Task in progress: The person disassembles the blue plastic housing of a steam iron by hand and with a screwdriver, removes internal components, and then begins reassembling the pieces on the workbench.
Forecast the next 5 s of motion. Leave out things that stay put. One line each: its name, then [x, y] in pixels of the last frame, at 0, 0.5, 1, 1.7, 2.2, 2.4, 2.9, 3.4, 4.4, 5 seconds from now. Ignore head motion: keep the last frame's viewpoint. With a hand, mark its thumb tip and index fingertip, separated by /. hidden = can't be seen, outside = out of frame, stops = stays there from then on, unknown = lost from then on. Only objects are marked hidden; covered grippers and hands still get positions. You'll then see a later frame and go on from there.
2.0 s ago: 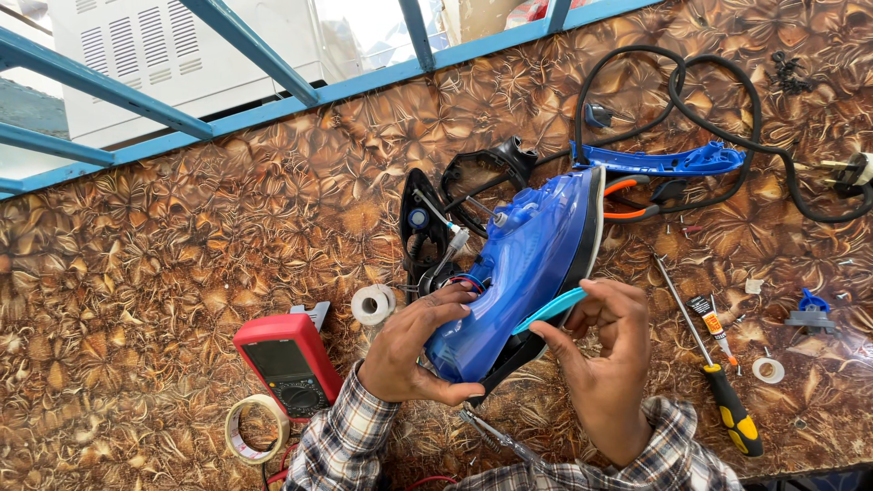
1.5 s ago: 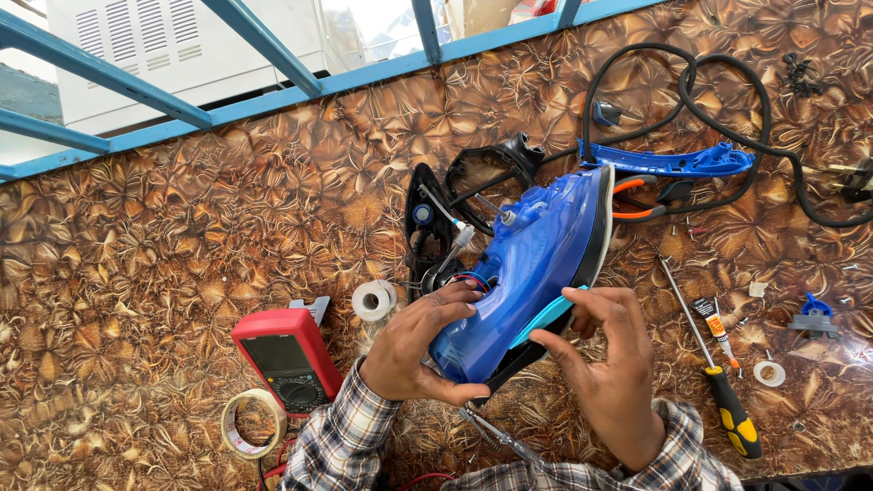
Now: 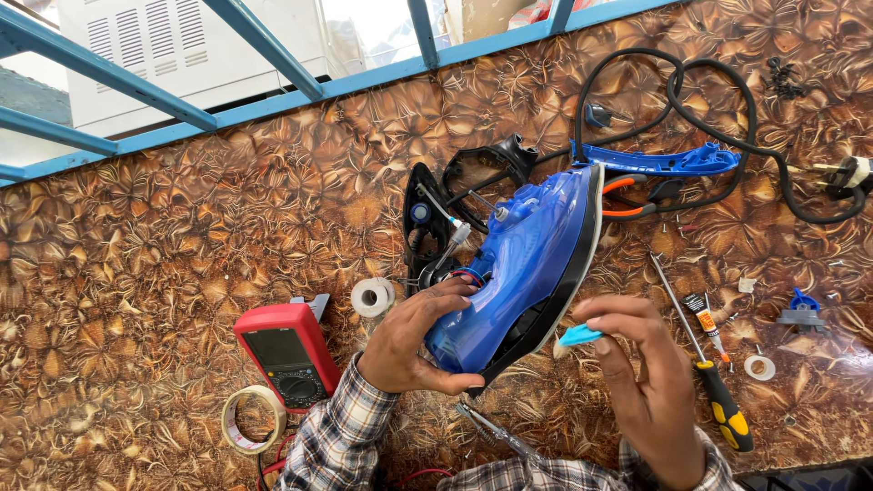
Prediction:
blue steam iron body: [524, 270] [524, 270] [526, 270] [527, 270] [526, 270] [528, 270] [527, 270] [525, 268] [537, 273] [555, 287]
turquoise plastic trim piece: [580, 336] [562, 337] [541, 324] [533, 326] [524, 328] [522, 329] [519, 333] [522, 327] [530, 353] [569, 360]
left hand: [483, 389]/[466, 306] [486, 390]/[468, 306] [486, 391]/[467, 308] [485, 389]/[467, 307] [486, 388]/[467, 308] [485, 390]/[466, 307] [485, 389]/[467, 307] [482, 389]/[464, 308] [514, 414]/[489, 326] [554, 424]/[515, 341]
right hand: [603, 339]/[592, 327] [608, 349]/[593, 325] [566, 322]/[561, 309] [549, 328]/[538, 294] [544, 336]/[535, 299] [548, 330]/[532, 298] [545, 323]/[529, 302] [541, 329]/[558, 293] [514, 399]/[541, 330] [555, 403]/[557, 379]

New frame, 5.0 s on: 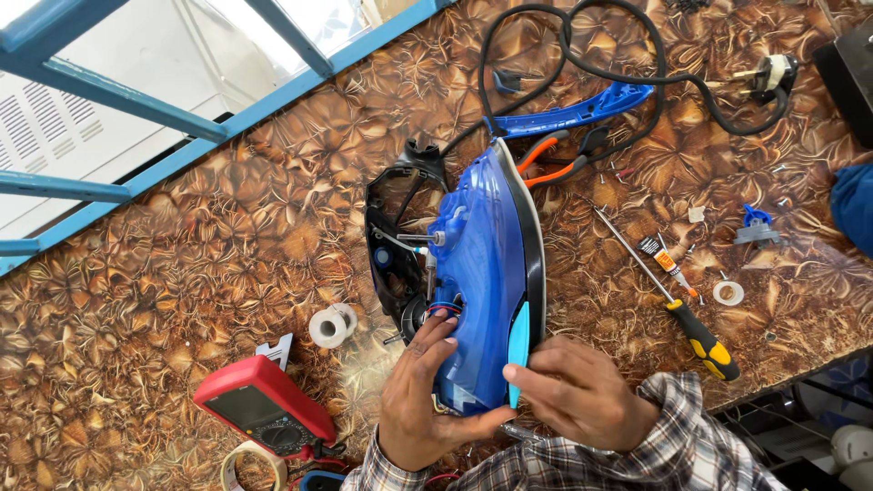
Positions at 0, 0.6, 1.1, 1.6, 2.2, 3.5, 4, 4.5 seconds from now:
turquoise plastic trim piece: [518, 346] [546, 338] [547, 339] [550, 337] [549, 338] [532, 344] stops
left hand: [516, 415]/[455, 345] [549, 408]/[476, 356] [550, 407]/[479, 359] [557, 404]/[484, 360] [558, 407]/[482, 362] [540, 427]/[470, 333] [535, 418]/[477, 334] [531, 425]/[478, 362]
right hand: [516, 392]/[508, 370] [557, 367]/[556, 338] [555, 363]/[557, 341] [554, 354]/[555, 322] [556, 353]/[551, 320] [536, 365]/[537, 323] [532, 372]/[534, 324] [528, 370]/[533, 312]

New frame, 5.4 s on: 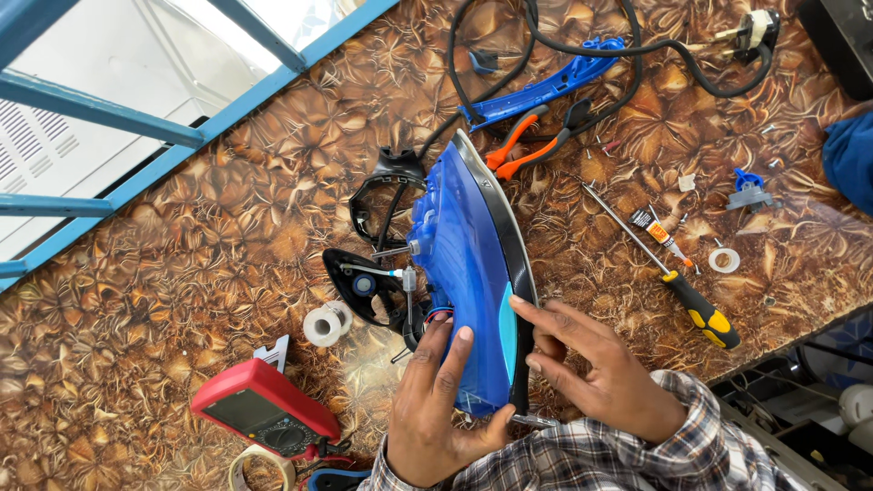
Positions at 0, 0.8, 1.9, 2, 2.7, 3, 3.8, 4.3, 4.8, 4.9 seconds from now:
blue steam iron body: [473, 273] [453, 277] [461, 299] [464, 298] [478, 310] [490, 313] [504, 296] stops
turquoise plastic trim piece: [507, 331] [472, 333] [468, 371] [470, 365] [485, 364] [510, 369] hidden hidden hidden hidden
left hand: [511, 403]/[464, 332] [499, 392]/[427, 324] [490, 407]/[431, 337] [488, 408]/[431, 336] [490, 418]/[450, 346] [504, 421]/[479, 350] [529, 401]/[545, 365] [513, 378]/[440, 328] stops
right hand: [532, 358]/[516, 296] [500, 370]/[486, 299] [486, 391]/[439, 336] [496, 382]/[439, 330] [516, 330]/[452, 311] [545, 335]/[473, 313] [560, 325]/[545, 305] [539, 348]/[533, 299] [538, 340]/[533, 300] [542, 337]/[532, 298]

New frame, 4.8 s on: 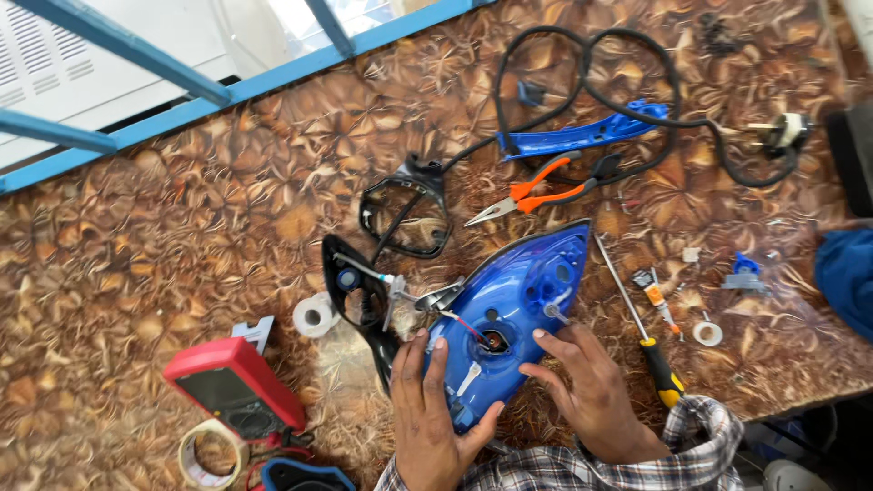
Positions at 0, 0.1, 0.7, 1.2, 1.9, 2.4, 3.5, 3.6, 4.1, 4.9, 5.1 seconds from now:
blue steam iron body: [507, 316] [508, 322] [501, 322] [487, 323] [486, 331] [482, 334] [465, 337] [456, 349] [465, 347] [460, 353] [458, 349]
left hand: [502, 401]/[442, 342] [503, 401]/[443, 341] [498, 409]/[447, 340] [478, 404]/[428, 340] [482, 413]/[421, 343] [486, 410]/[420, 347] [492, 432]/[416, 351] [482, 437]/[413, 351] [453, 380]/[422, 332] stops
right hand: [529, 373]/[534, 335] [534, 371]/[534, 333] [600, 421]/[596, 376] [684, 357]/[694, 332] [684, 347]/[688, 338] [548, 365]/[548, 353] [455, 350]/[465, 343] [452, 348]/[468, 343] [451, 329]/[464, 321] [453, 356]/[447, 341] [444, 355]/[451, 345]

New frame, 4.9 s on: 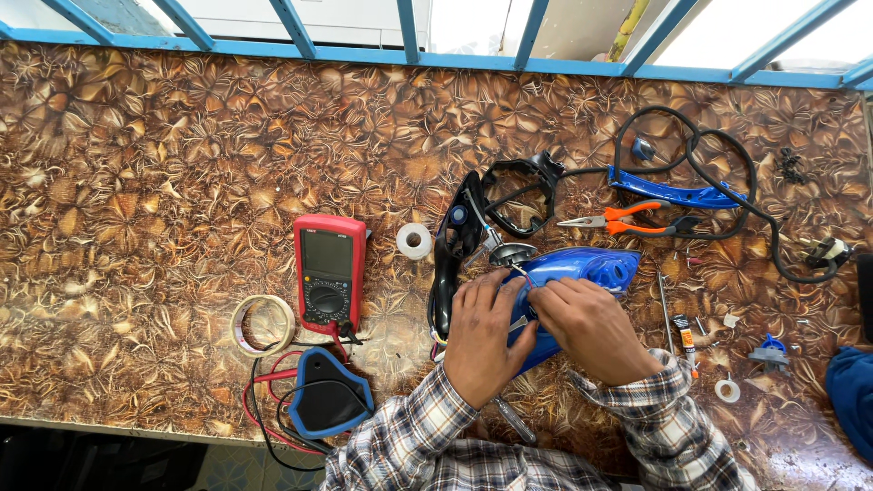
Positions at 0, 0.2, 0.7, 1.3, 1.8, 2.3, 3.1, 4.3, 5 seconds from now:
yellow and black screwdriver: [670, 338] [670, 338] [670, 338] [670, 338] [670, 338] [746, 349] [660, 323] [613, 292] [595, 294]
left hand: [534, 323]/[523, 281] [534, 327]/[523, 282] [523, 321]/[522, 284] [525, 321]/[525, 282] [540, 325]/[531, 284] [546, 328]/[548, 286] stops
right hand: [534, 311]/[531, 300] [529, 306]/[534, 304] [530, 304]/[534, 299] [548, 317]/[534, 307] [677, 416]/[710, 410] [751, 420]/[789, 403] [796, 359]/[852, 294] [620, 314]/[608, 246] [629, 334]/[564, 266]

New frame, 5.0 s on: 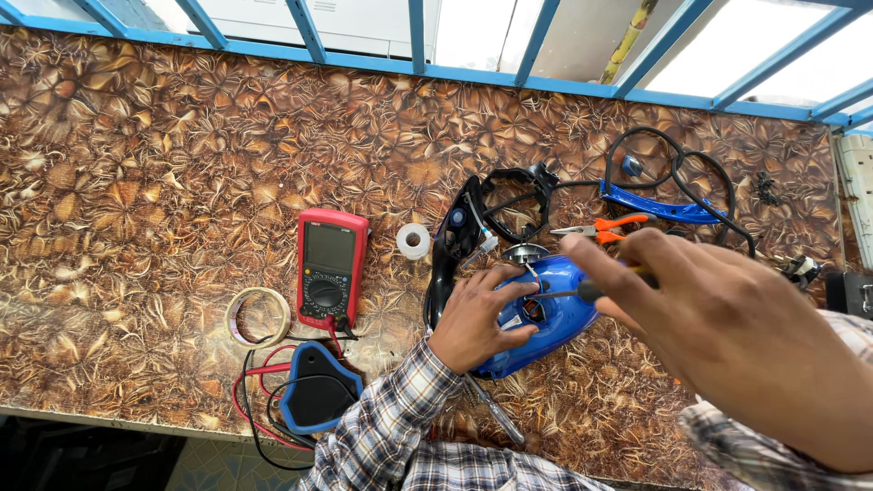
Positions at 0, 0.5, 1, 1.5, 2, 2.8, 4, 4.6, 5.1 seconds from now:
yellow and black screwdriver: [589, 291] [588, 294] [584, 295] [586, 296] [586, 297] [588, 298] [592, 294] [587, 295] [715, 321]
right hand: [621, 328]/[564, 260] [588, 316]/[593, 234] [654, 333]/[564, 269] [596, 311]/[598, 243] [603, 362]/[574, 260] [641, 335]/[567, 276] [600, 320]/[609, 253] [605, 325]/[597, 279] [736, 359]/[732, 294]

